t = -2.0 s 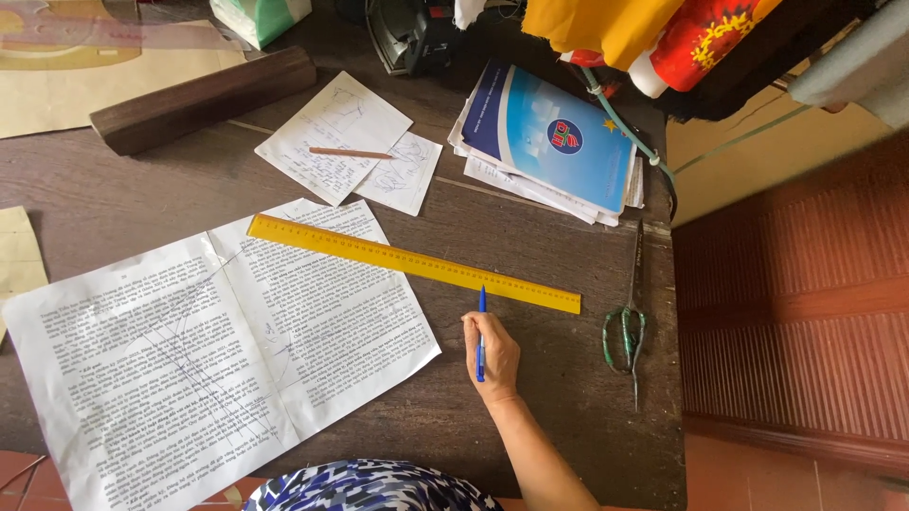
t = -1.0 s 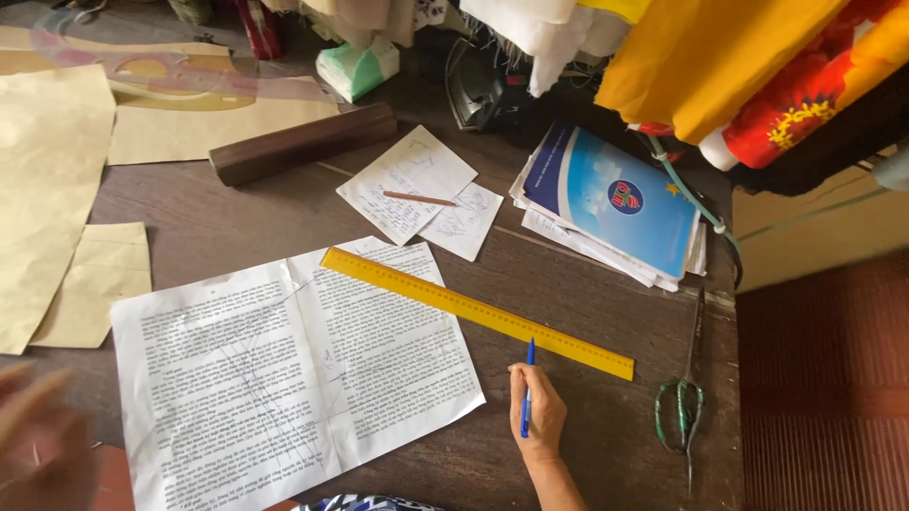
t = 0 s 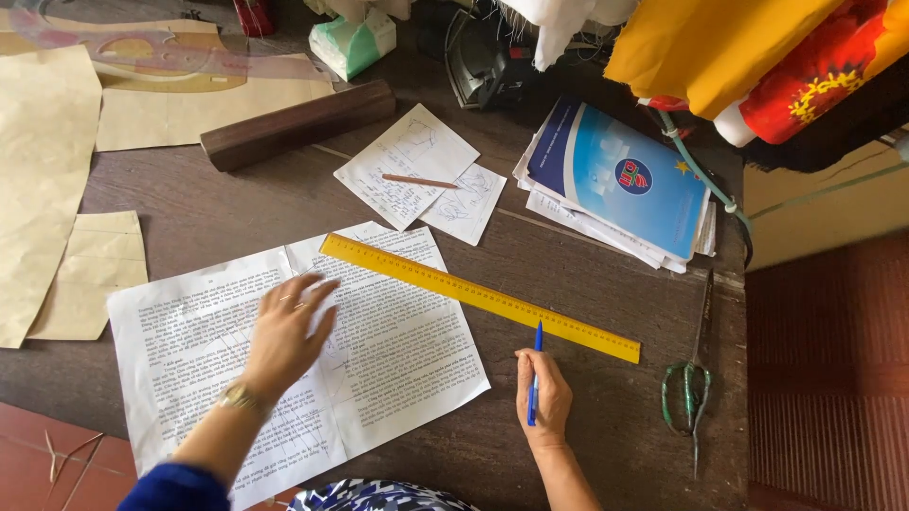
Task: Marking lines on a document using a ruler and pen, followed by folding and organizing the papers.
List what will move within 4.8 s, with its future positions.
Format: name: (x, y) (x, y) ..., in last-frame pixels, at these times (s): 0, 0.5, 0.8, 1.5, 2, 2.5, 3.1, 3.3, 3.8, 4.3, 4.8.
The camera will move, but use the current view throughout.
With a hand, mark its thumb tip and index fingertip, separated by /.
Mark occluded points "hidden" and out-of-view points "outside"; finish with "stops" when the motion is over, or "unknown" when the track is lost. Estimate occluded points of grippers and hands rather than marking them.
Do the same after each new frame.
blue ballpoint pen: (535, 373) (521, 340) stops
left hand: (337, 309)/(339, 281) (363, 296)/(367, 271) (365, 294)/(370, 268) stops
right hand: (523, 361)/(517, 357) (501, 335)/(500, 323) stops

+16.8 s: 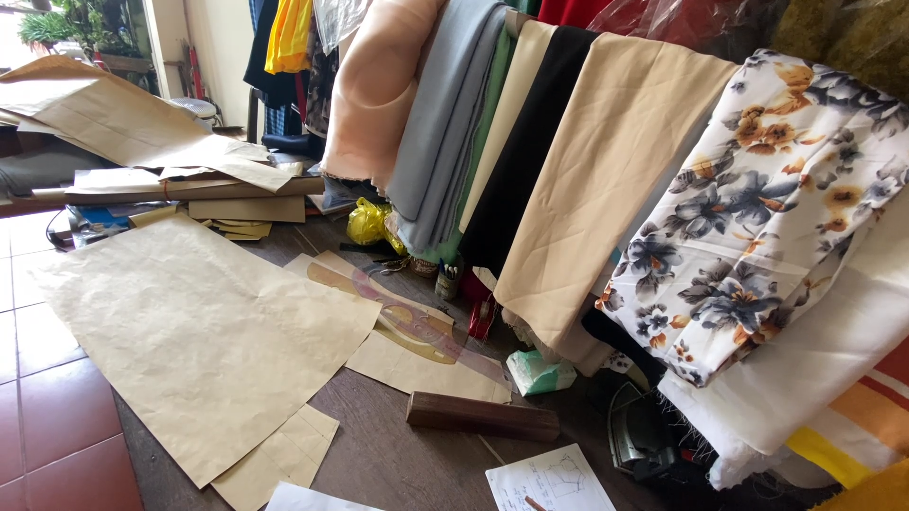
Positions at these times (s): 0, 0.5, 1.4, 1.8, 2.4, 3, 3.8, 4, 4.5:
large printed paper sheet: (313, 500) (313, 500) (313, 500) (313, 500) outside outside outside stops

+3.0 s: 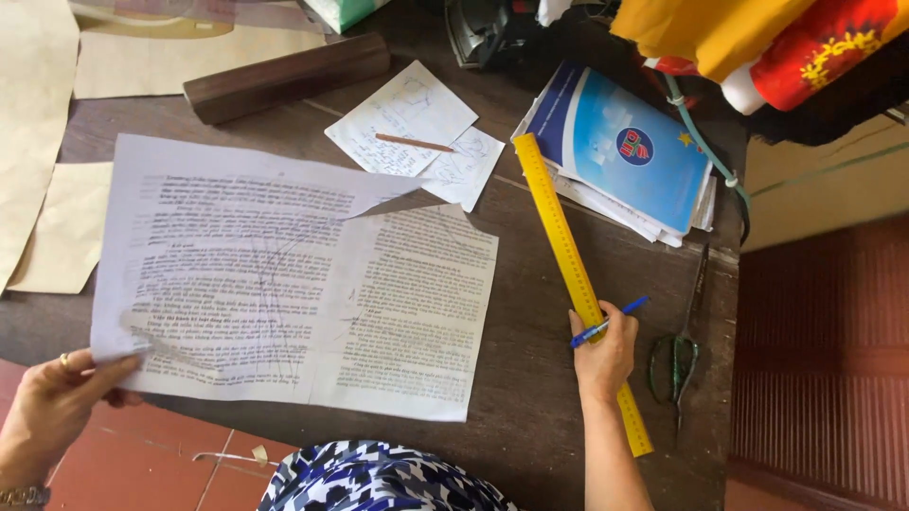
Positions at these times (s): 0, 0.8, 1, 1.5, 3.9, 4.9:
blue ballpoint pen: (609, 321) (606, 324) (606, 324) (605, 323) hidden (228, 332)
yellow ruler: (584, 295) (528, 282) (491, 284) (453, 284) outside outside
large printed paper sheet: (301, 284) (354, 307) (353, 309) (352, 307) (41, 248) outside
left hand: (136, 366)/(139, 357) (182, 324)/(189, 329) (182, 321)/(189, 331) (186, 325)/(191, 324) outside outside

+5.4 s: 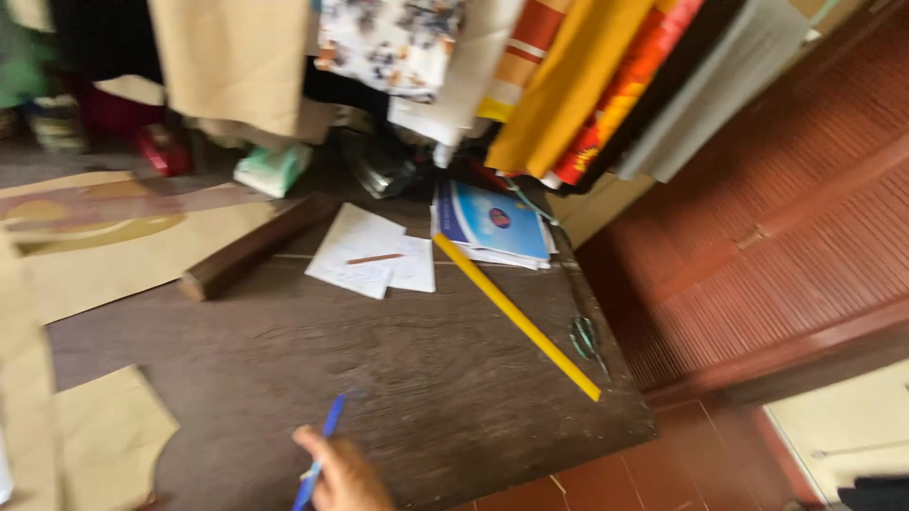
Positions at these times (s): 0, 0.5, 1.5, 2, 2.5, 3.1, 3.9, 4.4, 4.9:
blue ballpoint pen: (320, 453) (308, 425) (275, 301) (261, 303) (257, 297) (263, 300) stops
yellow ruler: (517, 317) (517, 317) (469, 297) (372, 264) (359, 254) stops
right hand: (315, 478)/(299, 436) (446, 393)/(439, 373) (469, 316)/(475, 297) (373, 250)/(390, 239) (499, 257)/(498, 255) (511, 231)/(503, 232) (509, 228)/(516, 217) (505, 227)/(508, 219) (492, 250)/(486, 238)

